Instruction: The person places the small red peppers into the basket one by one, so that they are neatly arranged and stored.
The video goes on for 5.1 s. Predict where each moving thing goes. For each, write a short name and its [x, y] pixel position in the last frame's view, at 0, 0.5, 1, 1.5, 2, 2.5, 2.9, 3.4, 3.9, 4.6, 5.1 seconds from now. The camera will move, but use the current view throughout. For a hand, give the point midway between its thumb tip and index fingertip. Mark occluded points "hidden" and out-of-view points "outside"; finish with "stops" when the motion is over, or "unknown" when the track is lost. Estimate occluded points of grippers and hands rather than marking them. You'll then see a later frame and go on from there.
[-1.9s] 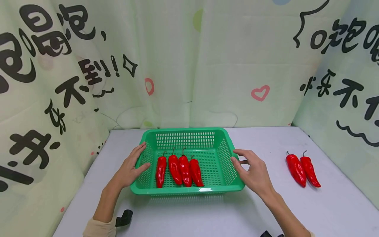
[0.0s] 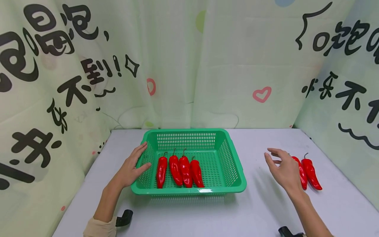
plump red pepper: [301, 173] [301, 173] [301, 173] [301, 173] [295, 167] [295, 169] [295, 169] [292, 171] [290, 167] [281, 160] [274, 157]
right hand: [269, 152] [277, 152] [287, 152] [293, 155] [296, 160] [297, 162] [297, 164] [296, 167] [294, 164] [284, 157] [277, 154]

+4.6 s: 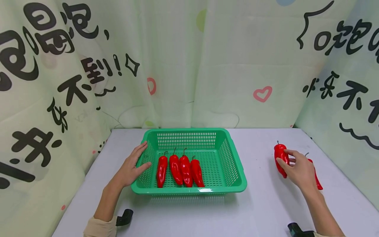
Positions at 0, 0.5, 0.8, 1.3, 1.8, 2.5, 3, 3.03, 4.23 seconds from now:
plump red pepper: [282, 160] [275, 157] [271, 154] [264, 153] [259, 152] [252, 151] [246, 150] [246, 150] [230, 153]
right hand: [285, 157] [278, 154] [274, 152] [267, 149] [262, 148] [256, 148] [251, 147] [250, 147] [233, 150]

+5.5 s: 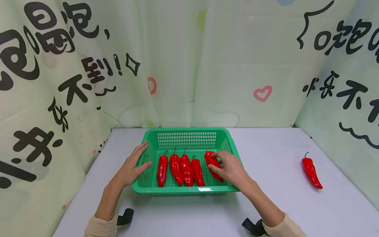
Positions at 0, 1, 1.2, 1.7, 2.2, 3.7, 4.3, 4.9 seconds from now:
plump red pepper: [214, 166] [208, 171] stops
right hand: [215, 161] [211, 166] [212, 164] [215, 160] [221, 158] [252, 156] [262, 159] [272, 158]

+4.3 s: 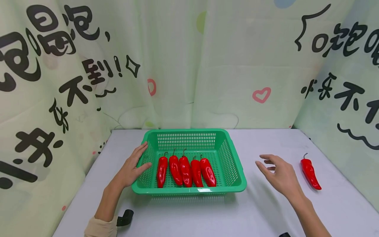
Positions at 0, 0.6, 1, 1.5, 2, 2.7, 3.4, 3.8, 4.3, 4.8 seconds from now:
right hand: [261, 160] [271, 159] [279, 159] [289, 160] [299, 160] [307, 162] [309, 168] stops

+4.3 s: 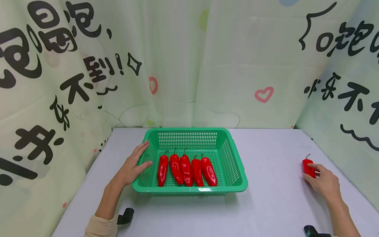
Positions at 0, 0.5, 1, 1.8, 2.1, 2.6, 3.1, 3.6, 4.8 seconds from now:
red pepper with curved stem: [310, 172] [310, 171] [308, 169] [299, 160] [294, 156] [284, 152] [274, 150] [263, 151] [242, 155]
right hand: [311, 170] [312, 170] [312, 169] [302, 162] [296, 159] [286, 155] [277, 153] [266, 153] [246, 156]

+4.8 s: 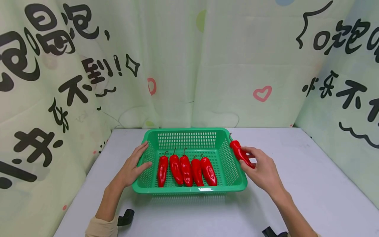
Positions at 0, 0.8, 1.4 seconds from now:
red pepper with curved stem: [241, 154] [217, 166] [217, 166]

